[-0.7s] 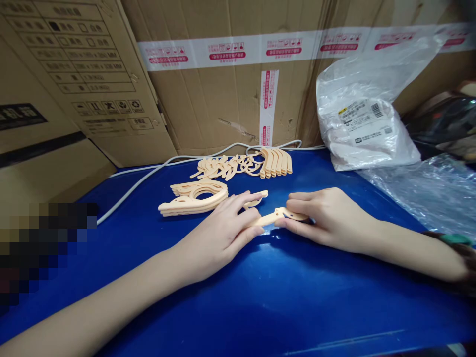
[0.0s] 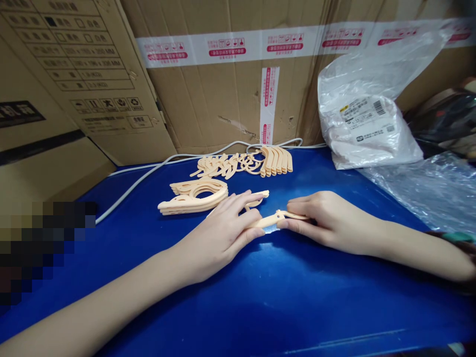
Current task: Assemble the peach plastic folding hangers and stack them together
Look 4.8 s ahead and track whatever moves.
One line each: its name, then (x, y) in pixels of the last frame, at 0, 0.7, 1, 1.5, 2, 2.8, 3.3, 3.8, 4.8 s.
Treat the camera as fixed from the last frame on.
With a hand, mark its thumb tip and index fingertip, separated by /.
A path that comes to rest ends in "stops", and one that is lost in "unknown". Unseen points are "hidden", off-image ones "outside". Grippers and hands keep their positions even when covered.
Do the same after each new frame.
peach folding hanger: (259, 220) (260, 220) (260, 221) (261, 224) (264, 227) (263, 246) (264, 247) (264, 247) (261, 259)
left hand: (263, 230)/(265, 231) (264, 230)/(263, 234) (263, 231)/(263, 237) (264, 235)/(264, 240) (266, 237)/(267, 240) (262, 232)/(268, 227) (267, 234)/(266, 224) (270, 236)/(266, 225) (269, 242)/(268, 211)
right hand: (279, 223)/(305, 232) (285, 222)/(301, 226) (285, 226)/(301, 227) (285, 228)/(302, 229) (286, 232)/(305, 231) (298, 254)/(335, 246) (293, 267)/(316, 240) (290, 254)/(301, 237) (286, 277)/(283, 250)

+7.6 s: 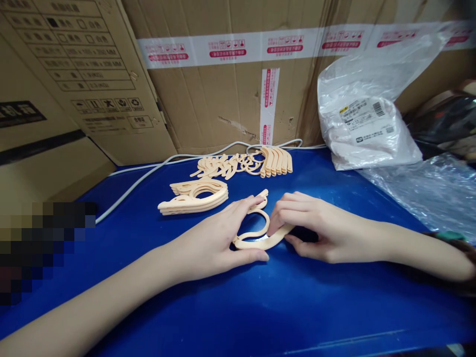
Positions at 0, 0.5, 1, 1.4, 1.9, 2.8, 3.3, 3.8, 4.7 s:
peach folding hanger: (257, 234) (257, 234) (258, 234) (265, 231) (271, 231) (263, 227) (263, 215) (263, 216) (227, 180)
left hand: (268, 261)/(264, 201) (267, 258)/(268, 202) (267, 255)/(266, 202) (246, 224)/(271, 199) (246, 219)/(268, 198) (261, 251)/(259, 189) (264, 247)/(260, 187) (262, 247)/(263, 190) (227, 204)/(233, 156)
right hand: (293, 240)/(280, 244) (288, 234)/(280, 234) (285, 229)/(284, 232) (284, 213)/(276, 208) (277, 234)/(273, 205) (279, 211)/(277, 202) (280, 204)/(288, 216) (278, 209)/(292, 219) (288, 187)/(279, 203)

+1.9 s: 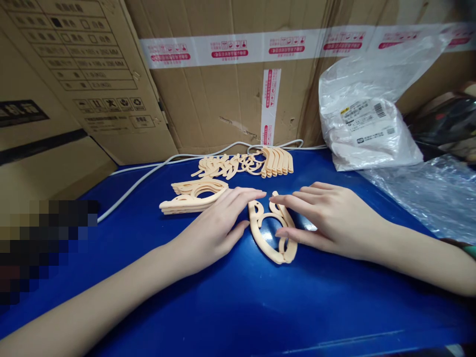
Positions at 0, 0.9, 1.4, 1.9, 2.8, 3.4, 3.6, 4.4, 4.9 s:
peach folding hanger: (272, 230) (264, 227) (264, 215) (264, 216) (230, 179) (198, 184) (198, 185) stops
left hand: (247, 219)/(270, 198) (262, 250)/(261, 189) (265, 246)/(262, 186) (264, 246)/(264, 190) (229, 204)/(235, 156) (195, 197)/(200, 165) (195, 200)/(199, 166) (195, 203)/(200, 168) (201, 201)/(200, 163)
right hand: (279, 233)/(274, 204) (281, 210)/(278, 201) (282, 204)/(290, 216) (280, 208)/(293, 218) (290, 187)/(281, 203) (280, 229)/(267, 213) stops

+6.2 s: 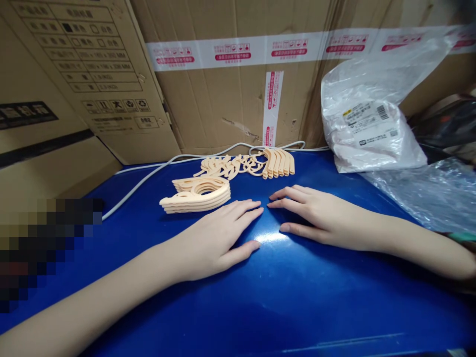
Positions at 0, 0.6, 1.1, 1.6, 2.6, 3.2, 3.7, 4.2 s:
peach hanger hook: hidden hidden hidden (254, 153) (263, 205) (258, 225) stops
peach curved hanger arm: (292, 161) (292, 161) (292, 161) (292, 161) (292, 161) (284, 160) (283, 200) (282, 213)
left hand: (260, 246)/(266, 213) (259, 247)/(262, 213) (255, 246)/(261, 213) (255, 245)/(260, 213) (257, 245)/(258, 203) (256, 241)/(260, 208) (253, 240)/(258, 221) (248, 228)/(254, 235)
right hand: (282, 230)/(268, 209) (280, 231)/(266, 210) (263, 169)/(262, 170) (254, 158)/(259, 159) (278, 217)/(279, 221) (286, 179)/(291, 179) (289, 177)/(290, 182) (295, 199)/(280, 198)

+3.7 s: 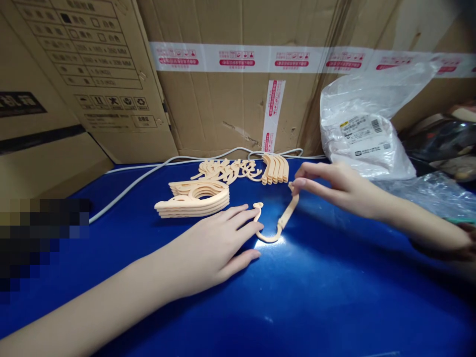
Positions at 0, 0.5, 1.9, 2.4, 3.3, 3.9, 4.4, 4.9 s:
peach hanger hook: (263, 238) (263, 238) (296, 178) (283, 191) (284, 200) (287, 197) stops
peach curved hanger arm: (289, 209) (288, 223) (266, 219) (261, 220) (255, 240) (251, 234) (251, 236) (256, 230)
left hand: (258, 251)/(261, 230) (253, 238)/(258, 245) (265, 252)/(285, 249) (269, 237)/(267, 223) (267, 243)/(258, 245) (262, 240)/(266, 232) (267, 239)/(268, 238) (263, 237)/(264, 240)
right hand: (295, 186)/(294, 191) (299, 208)/(283, 207) (289, 189)/(288, 195) (274, 203)/(286, 216) (277, 214)/(280, 206) (281, 211)/(275, 195) (281, 209)/(280, 193) (280, 208)/(281, 194)

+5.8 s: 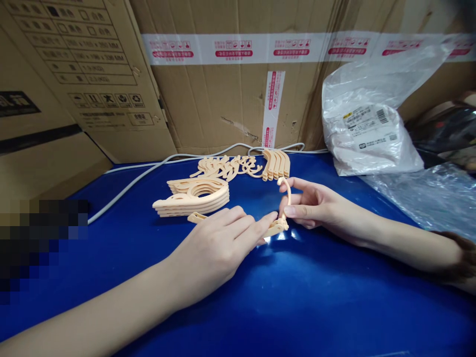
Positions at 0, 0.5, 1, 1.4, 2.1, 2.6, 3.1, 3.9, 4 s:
peach curved hanger arm: (257, 236) (237, 227) (239, 235) (238, 229) (245, 240) (249, 219) (258, 228) (262, 239) (262, 239)
left hand: (253, 237)/(274, 218) (254, 236)/(273, 215) (263, 243)/(274, 222) (256, 236)/(265, 226) (269, 253)/(271, 235) (251, 225)/(253, 222) (259, 236)/(259, 235) (270, 245)/(268, 235) (269, 245)/(268, 235)
right hand: (282, 211)/(281, 194) (286, 209)/(289, 191) (285, 212)/(271, 186) (287, 214)/(273, 190) (287, 213)/(273, 195) (282, 214)/(269, 190) (286, 208)/(287, 194) stops

